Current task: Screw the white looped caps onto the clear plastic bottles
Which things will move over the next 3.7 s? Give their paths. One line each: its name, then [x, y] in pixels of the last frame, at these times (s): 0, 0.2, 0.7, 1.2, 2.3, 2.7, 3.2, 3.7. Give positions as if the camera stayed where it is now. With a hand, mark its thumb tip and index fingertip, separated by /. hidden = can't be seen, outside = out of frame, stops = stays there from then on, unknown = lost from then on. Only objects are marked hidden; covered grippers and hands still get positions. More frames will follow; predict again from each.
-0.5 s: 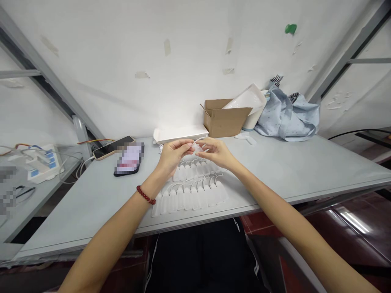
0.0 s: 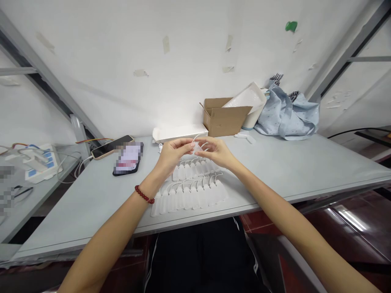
clear plastic bottle: [199, 150] [198, 150] [197, 149] [197, 148] [197, 149] [199, 151] [214, 161] [230, 186]
white looped cap: [195, 145] [195, 145] [194, 145] [192, 144] [195, 143] [199, 144] [213, 151] hidden
left hand: [196, 144]/[196, 142] [196, 145]/[196, 143] [194, 144]/[194, 143] [196, 148]/[195, 145] [196, 146]/[194, 146] [202, 158]/[203, 142] [218, 169]/[218, 151] [238, 197]/[233, 183]
right hand: [195, 153]/[192, 142] [195, 153]/[193, 142] [195, 153]/[193, 142] [196, 153]/[192, 142] [195, 152]/[197, 145] [195, 151]/[197, 145] [225, 121]/[223, 132] [233, 119]/[234, 128]

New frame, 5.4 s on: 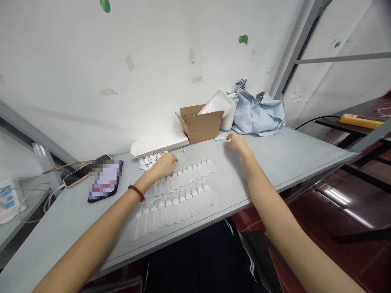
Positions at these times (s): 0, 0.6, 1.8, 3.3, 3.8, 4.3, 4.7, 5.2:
clear plastic bottle: [229, 141] [198, 139] [173, 163] [176, 162] stops
white looped cap: hidden [154, 157] [168, 161] [171, 158] stops
right hand: [228, 144]/[227, 140] [200, 139]/[205, 138] [177, 168]/[176, 164] [176, 168]/[169, 157] [176, 166]/[171, 156] [176, 166]/[171, 157] [176, 167]/[169, 155] [176, 165]/[171, 158]

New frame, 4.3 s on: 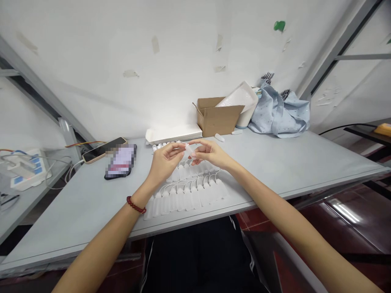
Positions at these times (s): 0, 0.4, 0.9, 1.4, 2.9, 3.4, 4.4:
clear plastic bottle: [191, 151] [191, 152] [191, 153] [191, 157] [231, 185] stops
white looped cap: [186, 146] [186, 147] [186, 148] [189, 150] hidden hidden [224, 179]
left hand: [186, 154]/[186, 149] [185, 154]/[187, 150] [186, 154]/[188, 148] [193, 163]/[195, 148] [237, 194]/[230, 182] [236, 193]/[223, 183] [182, 134]/[183, 134]
right hand: [192, 155]/[187, 145] [191, 156]/[185, 144] [191, 154]/[187, 147] [192, 154]/[186, 151] [225, 134]/[220, 132] [223, 137]/[217, 136] [214, 136]/[211, 132]

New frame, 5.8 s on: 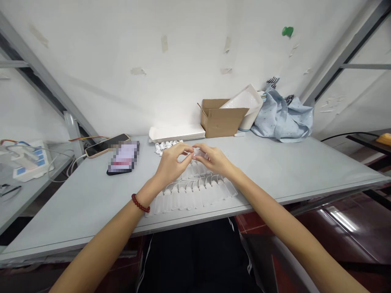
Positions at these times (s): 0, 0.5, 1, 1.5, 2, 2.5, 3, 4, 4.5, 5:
clear plastic bottle: [197, 152] [197, 154] [197, 157] [196, 155] [198, 154] [207, 155] [244, 189] [238, 187] stops
white looped cap: [193, 151] [193, 152] [193, 154] [193, 150] [196, 146] [206, 146] hidden [233, 179] stops
left hand: [191, 154]/[196, 154] [193, 155]/[200, 150] [194, 155]/[196, 154] [194, 154]/[197, 151] [200, 162]/[200, 145] [209, 163]/[211, 149] [250, 199]/[243, 183] unknown
right hand: [193, 157]/[191, 150] [193, 157]/[193, 151] [192, 161]/[194, 150] [194, 156]/[193, 150] [198, 146]/[194, 147] [215, 128]/[204, 145] [239, 115]/[227, 132] [232, 123]/[225, 137] [230, 123]/[225, 138] [233, 121]/[229, 132]

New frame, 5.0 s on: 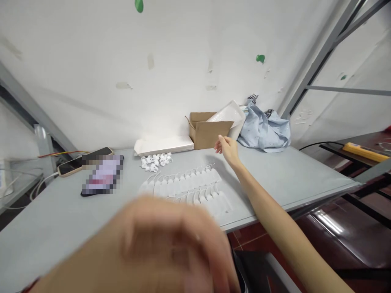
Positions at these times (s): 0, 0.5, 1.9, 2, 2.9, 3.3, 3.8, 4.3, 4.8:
clear plastic bottle: hidden [228, 146] [182, 169] [181, 169] [182, 169] [183, 167] [183, 168] [183, 167] [185, 162]
white looped cap: hidden hidden [177, 165] [177, 165] [177, 166] [178, 166] [179, 166] [179, 165] [142, 158]
left hand: [197, 216]/[212, 212] [169, 160]/[174, 164] [177, 165]/[177, 164] [177, 164]/[177, 165] [179, 166]/[179, 167] [179, 167]/[180, 169] [181, 167]/[181, 169] [179, 168]/[181, 170] [145, 157]/[147, 160]
right hand: [220, 134]/[216, 144] [232, 149]/[225, 143] [180, 169]/[177, 164] [180, 168]/[177, 163] [182, 168]/[177, 163] [183, 169]/[176, 164] [183, 170]/[178, 165] [182, 170]/[178, 165] [185, 165]/[182, 161]

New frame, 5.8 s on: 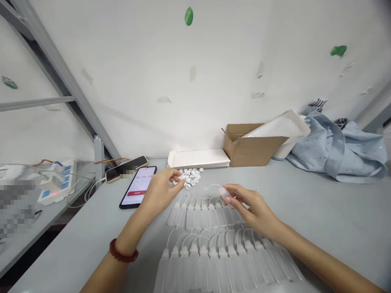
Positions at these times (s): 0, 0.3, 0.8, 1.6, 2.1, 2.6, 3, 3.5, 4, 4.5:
clear plastic bottle: [227, 195] [224, 196] [221, 200] [221, 202] [224, 203] [223, 203] [222, 203] [222, 205] stops
white looped cap: [182, 177] [212, 195] [214, 193] [214, 202] [218, 202] [216, 203] [217, 203] [217, 203] [218, 206] [218, 207]
left hand: [183, 181]/[182, 180] [213, 198]/[209, 194] [215, 194]/[214, 192] [215, 203]/[215, 209] [215, 204]/[220, 204] [218, 205]/[222, 212] [218, 201]/[219, 216] [218, 202]/[216, 219] [220, 204]/[217, 221] [223, 207]/[217, 223]
right hand: [227, 196]/[220, 192] [226, 200]/[217, 192] [224, 205]/[214, 198] [227, 207]/[213, 199] [227, 200]/[217, 193] [227, 201]/[218, 195] [226, 201]/[218, 195] [225, 204]/[217, 197] stops

